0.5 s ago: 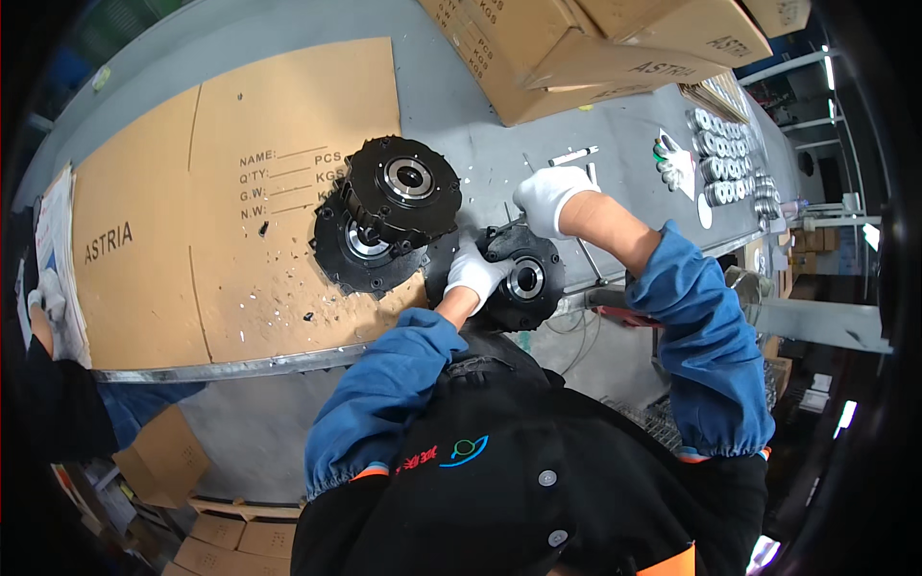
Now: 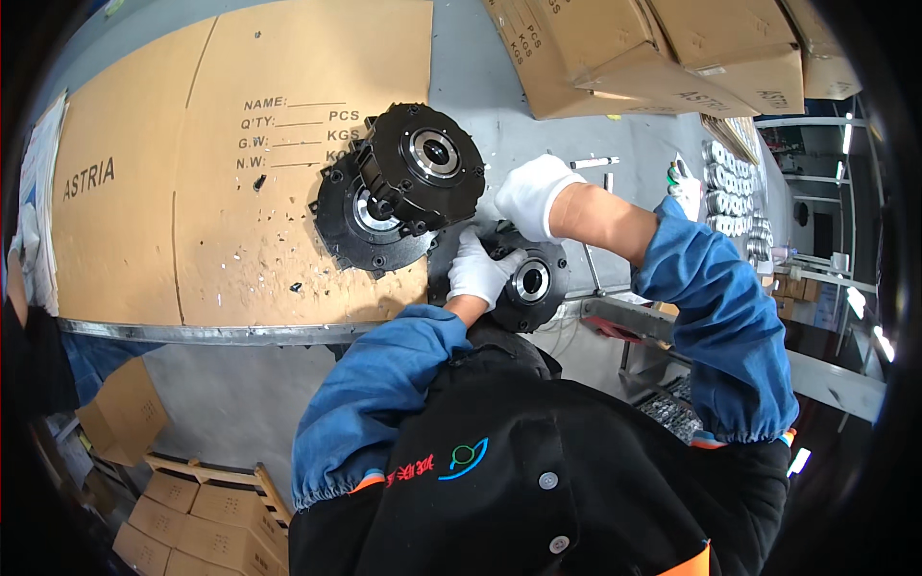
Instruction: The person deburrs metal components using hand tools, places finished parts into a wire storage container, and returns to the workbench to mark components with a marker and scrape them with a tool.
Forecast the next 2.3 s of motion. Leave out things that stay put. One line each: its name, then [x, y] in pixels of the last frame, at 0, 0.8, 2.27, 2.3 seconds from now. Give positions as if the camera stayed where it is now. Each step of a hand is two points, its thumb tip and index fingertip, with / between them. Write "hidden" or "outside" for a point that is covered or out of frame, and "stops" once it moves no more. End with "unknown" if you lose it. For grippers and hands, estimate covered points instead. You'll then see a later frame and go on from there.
black round metal housing: [524, 279] [526, 279] [549, 306] [550, 308]
flat metal hand file: hidden [516, 213] [627, 302] [629, 306]
left hand: [521, 257]/[476, 232] [528, 262]/[487, 245] [535, 323]/[523, 291] [533, 327]/[520, 294]
right hand: [528, 215]/[523, 214] [550, 207]/[546, 206] [659, 338]/[659, 317] [659, 344]/[659, 324]

